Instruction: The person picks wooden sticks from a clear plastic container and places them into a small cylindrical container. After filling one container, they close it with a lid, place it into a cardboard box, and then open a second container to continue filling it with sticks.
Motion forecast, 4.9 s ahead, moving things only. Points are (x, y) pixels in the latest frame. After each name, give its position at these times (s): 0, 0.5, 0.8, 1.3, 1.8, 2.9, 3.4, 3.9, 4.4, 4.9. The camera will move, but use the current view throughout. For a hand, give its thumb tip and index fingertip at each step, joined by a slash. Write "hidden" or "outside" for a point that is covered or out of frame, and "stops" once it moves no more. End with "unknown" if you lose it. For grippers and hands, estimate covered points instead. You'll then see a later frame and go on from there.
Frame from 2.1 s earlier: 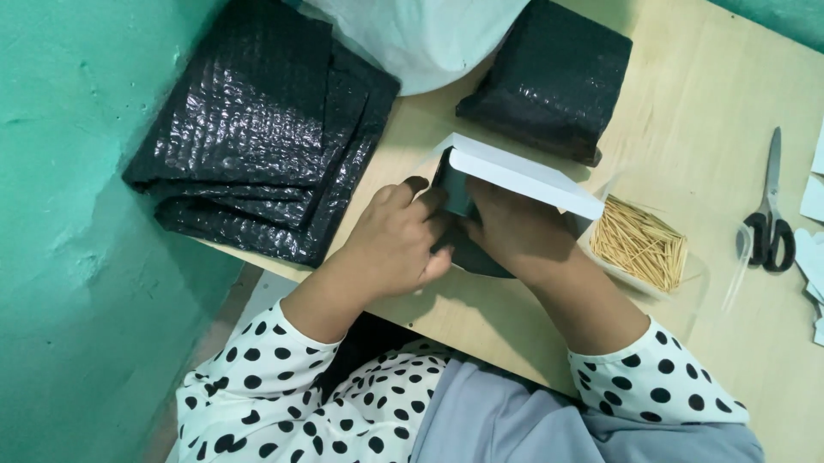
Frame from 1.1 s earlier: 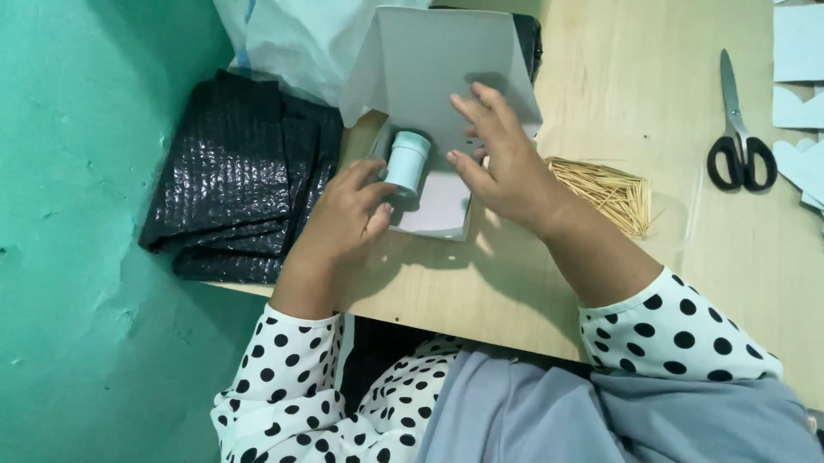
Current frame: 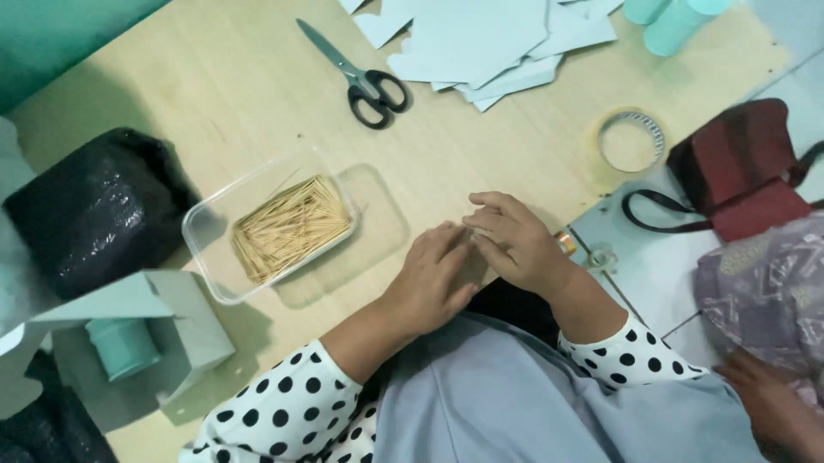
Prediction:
teal cylindrical container: (677, 26) (677, 26) (686, 46) (657, 71) (586, 122) (432, 242) (342, 317) (310, 370) (330, 376) (333, 366)
round teal lid: (706, 4) (706, 4) (705, 25) (674, 51) (596, 105) (441, 238) (350, 313) (320, 363) (324, 379) (331, 376)
left hand: (476, 286)/(472, 243) (613, 122)/(610, 92) (632, 115)/(633, 72) (614, 130)/(609, 83) (563, 160)/(552, 117) (453, 284)/(434, 237) (370, 348)/(349, 299) (345, 375)/(323, 332) (362, 379)/(342, 341) (365, 375)/(340, 338)
right hand: (476, 232)/(462, 220) (680, 85)/(704, 63) (654, 93)/(700, 55) (641, 103)/(658, 67) (576, 154)/(583, 118) (474, 270)/(464, 224) (395, 327)/(381, 277) (357, 389)/(340, 317) (327, 391)/(314, 354) (331, 396)/(313, 360)

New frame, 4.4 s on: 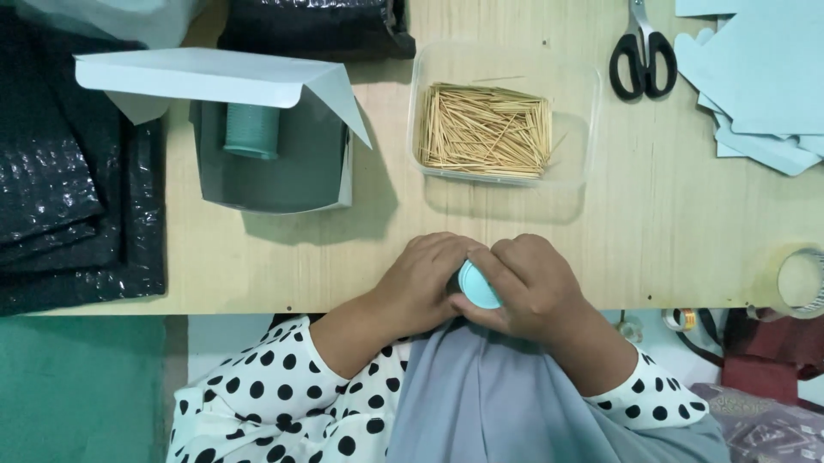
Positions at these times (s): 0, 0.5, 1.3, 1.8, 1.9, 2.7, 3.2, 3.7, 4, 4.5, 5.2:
teal cylindrical container: (474, 280) (481, 273) (478, 250) stops
round teal lid: (483, 284) (499, 287) (573, 236) (566, 242) stops
small bunch of wooden sticks: hidden hidden hidden hidden hidden (514, 102) (520, 108) (520, 118) (517, 154) (518, 170) (526, 191)
left hand: (479, 297)/(481, 251) (489, 297)/(488, 248) (457, 266)/(450, 209) (446, 223)/(454, 175) (444, 223)/(455, 176) (495, 132)/(494, 115) (520, 142)/(523, 137) (520, 145)/(517, 137) (516, 182)/(517, 173) (514, 185)/(510, 176) (524, 208)/(524, 200)
right hand: (454, 290)/(469, 251) (473, 302)/(481, 259) (582, 219)/(600, 192) (538, 97)/(543, 101) (543, 108)/(544, 116) (527, 99)/(534, 107) (519, 113)/(524, 114) (539, 138)/(578, 57) (489, 214)/(529, 115) (481, 200)/(512, 140) (533, 204)/(533, 166)

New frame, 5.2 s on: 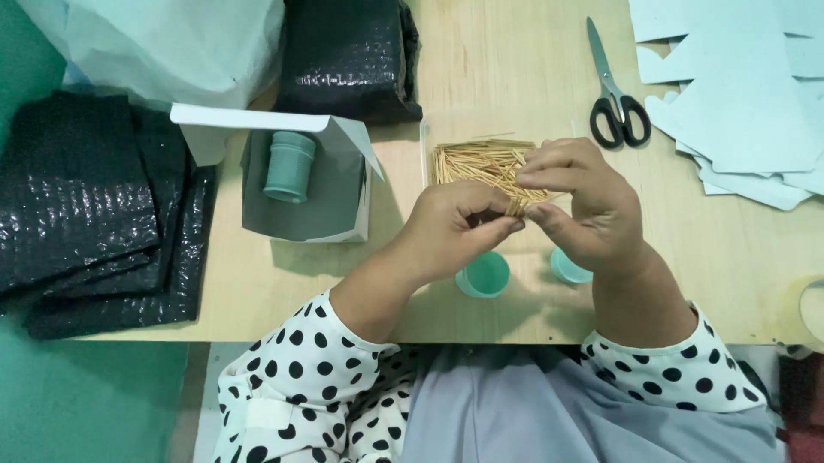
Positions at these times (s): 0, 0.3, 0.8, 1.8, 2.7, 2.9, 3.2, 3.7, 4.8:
small bunch of wooden sticks: (518, 203) (512, 251) (492, 265) (478, 270) stops
left hand: (519, 221)/(518, 214) (514, 263)/(516, 253) (498, 289)/(496, 251) (498, 223)/(501, 204) (490, 181)/(472, 187) (493, 177)/(477, 177) (493, 153)/(490, 148) (498, 147)/(502, 144) (499, 162)/(500, 155)
right hand: (525, 213)/(522, 180) (513, 253)/(516, 241) (499, 257)/(502, 255) (537, 170)/(541, 170) (520, 152)/(528, 167) (514, 154)/(515, 160) (511, 148)/(511, 148) (498, 144)/(505, 157) (497, 163)/(513, 114)

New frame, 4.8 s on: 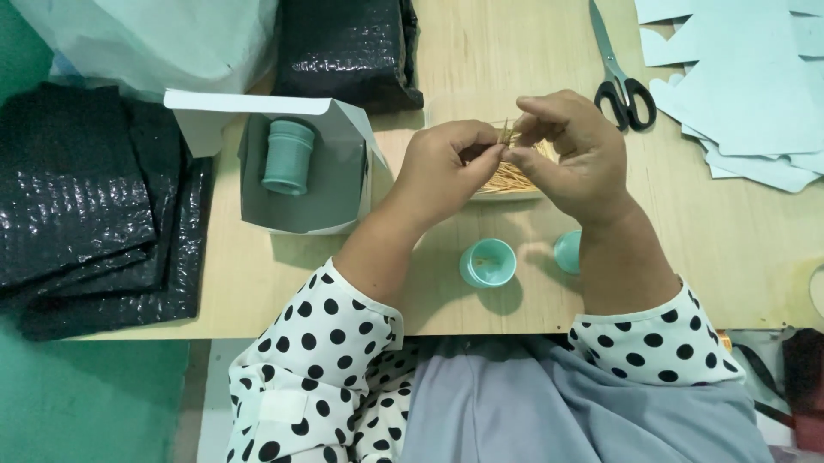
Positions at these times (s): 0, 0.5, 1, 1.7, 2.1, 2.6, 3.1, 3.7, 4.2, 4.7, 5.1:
small bunch of wooden sticks: (505, 136) (503, 142) (496, 147) (500, 153) (503, 145) (527, 172) (514, 243) (489, 253) (485, 259) stops
left hand: (505, 150)/(505, 142) (501, 152)/(501, 160) (497, 151)/(492, 163) (504, 156)/(507, 146) (501, 156)/(506, 145) (530, 184)/(512, 209) (491, 260)/(519, 246) (462, 249)/(496, 240) (484, 152)/(494, 161) (487, 151)/(513, 150) (483, 151)/(513, 151)
right hand: (503, 150)/(519, 100) (478, 196)/(501, 110) (479, 218)/(497, 110) (478, 191)/(491, 120) (500, 169)/(507, 120) (527, 175)/(536, 169) (517, 248)/(523, 245) (488, 248)/(495, 248) (525, 145)/(515, 144) (531, 157)/(531, 162) (531, 161)/(529, 168)

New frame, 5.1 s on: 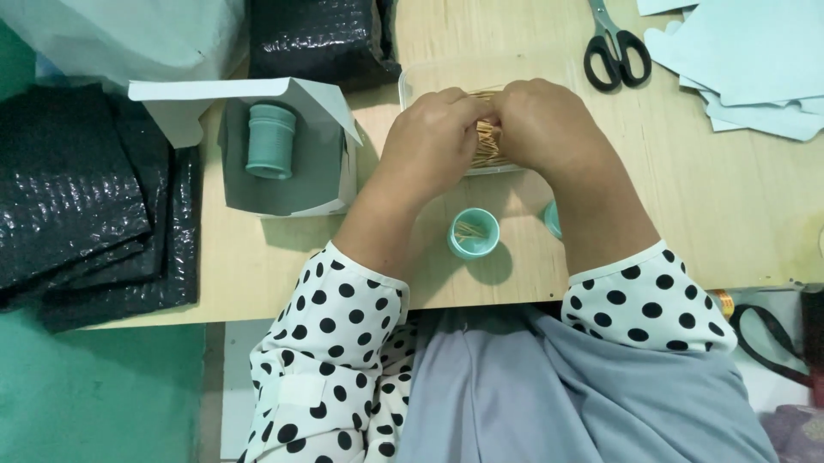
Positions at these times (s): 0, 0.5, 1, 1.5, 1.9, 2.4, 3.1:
small bunch of wooden sticks: hidden hidden (499, 126) (523, 110) (499, 121) (482, 118) (473, 107)
left hand: (460, 122)/(492, 120) (460, 122)/(471, 108) (460, 117)/(470, 112) (437, 104)/(445, 99) (499, 132)/(504, 119) (477, 117)/(480, 112) (481, 117)/(480, 114)
right hand: (515, 130)/(514, 137) (489, 129)/(498, 130) (506, 130)/(506, 135) (530, 116)/(532, 118) (500, 129)/(511, 133) (477, 136)/(482, 123) (477, 144)/(488, 152)

